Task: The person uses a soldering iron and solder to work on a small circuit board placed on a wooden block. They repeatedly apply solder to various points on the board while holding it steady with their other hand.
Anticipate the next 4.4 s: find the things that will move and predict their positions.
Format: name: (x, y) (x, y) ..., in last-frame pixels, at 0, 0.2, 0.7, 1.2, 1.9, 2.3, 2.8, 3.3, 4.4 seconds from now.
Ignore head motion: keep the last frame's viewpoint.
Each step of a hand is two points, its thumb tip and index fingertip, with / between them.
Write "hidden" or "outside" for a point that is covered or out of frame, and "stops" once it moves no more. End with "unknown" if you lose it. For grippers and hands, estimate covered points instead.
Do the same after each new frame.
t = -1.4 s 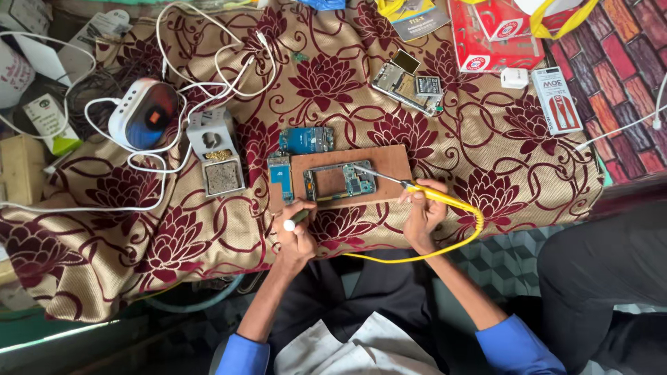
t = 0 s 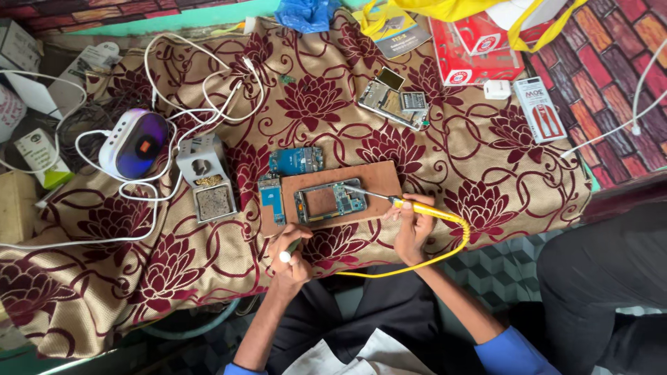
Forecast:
green screwdriver with white cap: (291, 249) (292, 250) (291, 251) (292, 250) (288, 249) (279, 251) (289, 250) (284, 243) (281, 233)
left hand: (296, 253)/(308, 233) (296, 254)/(307, 232) (295, 254)/(306, 234) (296, 251)/(307, 235) (291, 253)/(304, 233) (295, 258)/(307, 235) (295, 254)/(305, 232) (292, 248)/(299, 230) (285, 238)/(291, 218)

